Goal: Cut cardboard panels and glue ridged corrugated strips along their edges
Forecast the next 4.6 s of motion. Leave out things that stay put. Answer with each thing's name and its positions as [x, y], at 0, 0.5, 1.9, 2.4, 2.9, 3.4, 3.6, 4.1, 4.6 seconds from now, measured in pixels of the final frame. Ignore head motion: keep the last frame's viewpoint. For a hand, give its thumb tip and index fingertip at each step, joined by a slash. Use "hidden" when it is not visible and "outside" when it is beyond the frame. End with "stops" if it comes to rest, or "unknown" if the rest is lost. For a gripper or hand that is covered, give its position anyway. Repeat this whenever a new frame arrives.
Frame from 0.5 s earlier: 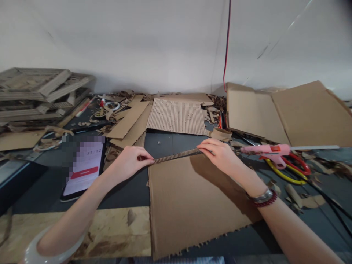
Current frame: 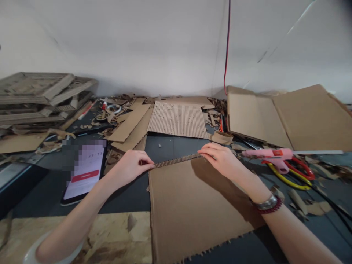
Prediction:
right hand: [204, 153]/[198, 154] [205, 152]/[199, 157] [204, 156]/[197, 157] [203, 156]/[197, 158] [203, 156]/[197, 158] [205, 157]/[198, 155] [210, 155]/[204, 155] [208, 153]/[203, 156] [219, 150]/[213, 153]

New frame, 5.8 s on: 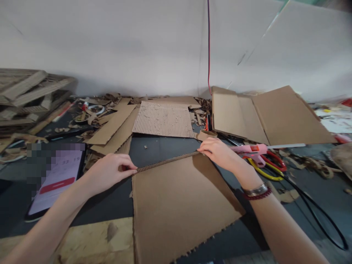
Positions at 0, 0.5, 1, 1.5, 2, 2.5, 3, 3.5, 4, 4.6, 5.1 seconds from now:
plain cardboard panel: [180, 202] [180, 202] [180, 202] [180, 202] [180, 202] [180, 202] [180, 202] [180, 202] [180, 202] [178, 202] [173, 195]
left hand: [137, 170]/[135, 174] [140, 171]/[136, 172] [178, 187]/[170, 159] [179, 189]/[170, 161] unknown
right hand: [201, 149]/[198, 155] [200, 151]/[194, 149] [177, 177]/[171, 157] unknown

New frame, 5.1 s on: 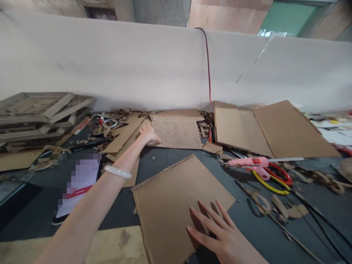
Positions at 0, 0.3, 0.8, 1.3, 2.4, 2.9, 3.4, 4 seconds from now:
plain cardboard panel: [180, 204] [175, 196] [177, 192] [180, 186] stops
ridged corrugated sheet: [176, 130] [178, 128] [147, 108] [158, 138] [162, 146] [163, 146] [165, 147] [169, 148]
pink glue gun: [254, 163] [254, 163] [254, 163] [254, 163] [272, 152] [263, 151] [271, 156] [251, 149]
right hand: [204, 242]/[186, 228] [214, 221]/[194, 222] [187, 247]/[181, 217] [223, 208]/[206, 195] [271, 159]/[276, 167] [264, 156]/[264, 162] [272, 164]/[272, 171] [255, 155]/[256, 161]

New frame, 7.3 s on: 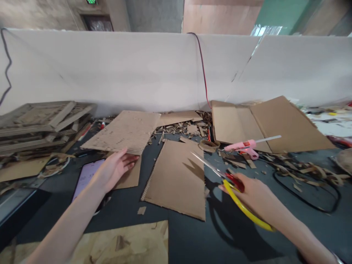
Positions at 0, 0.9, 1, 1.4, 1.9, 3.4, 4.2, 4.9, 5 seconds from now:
plain cardboard panel: [177, 175] [173, 204] [174, 205] [174, 203] [174, 203] [174, 203] [174, 203] [176, 199] [174, 195]
narrow corrugated strip: [152, 170] [166, 166] [159, 170] stops
red and yellow scissors: [228, 182] [272, 202] stops
left hand: [128, 151]/[134, 150] [162, 170]/[168, 164] [174, 169]/[176, 159] [191, 157]/[193, 158] [192, 157]/[195, 159] [193, 158]/[197, 160] [194, 156]/[194, 145] [151, 169]/[150, 161] [146, 162]/[147, 156]
right hand: [223, 184]/[231, 186] [281, 217]/[281, 208] [280, 218]/[281, 207] [232, 199]/[230, 189] [209, 204]/[204, 185] [210, 204]/[203, 184] [206, 210]/[202, 191] [188, 249]/[190, 205] [187, 251]/[189, 201]

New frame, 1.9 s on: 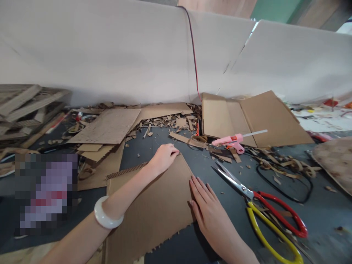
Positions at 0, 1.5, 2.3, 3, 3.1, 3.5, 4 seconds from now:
plain cardboard panel: [153, 202] [153, 202] [153, 202] [157, 198] [156, 194] [162, 184] [163, 191]
left hand: [178, 152]/[181, 154] [179, 154]/[183, 155] [179, 151]/[180, 140] [129, 167]/[130, 157] [123, 159]/[126, 152] [108, 155]/[98, 145] [108, 161]/[105, 151]
right hand: [192, 201]/[189, 181] [193, 201]/[187, 180] [188, 208]/[184, 189] [167, 252]/[172, 204] [165, 252]/[171, 199] [175, 238]/[171, 195] [176, 248]/[164, 215]

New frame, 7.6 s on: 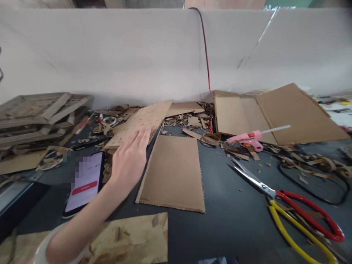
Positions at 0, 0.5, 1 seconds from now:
ridged corrugated sheet: [139, 125] [178, 156] [168, 161]
left hand: [142, 145]/[149, 129] [181, 202]/[189, 181] [143, 156]/[144, 147]

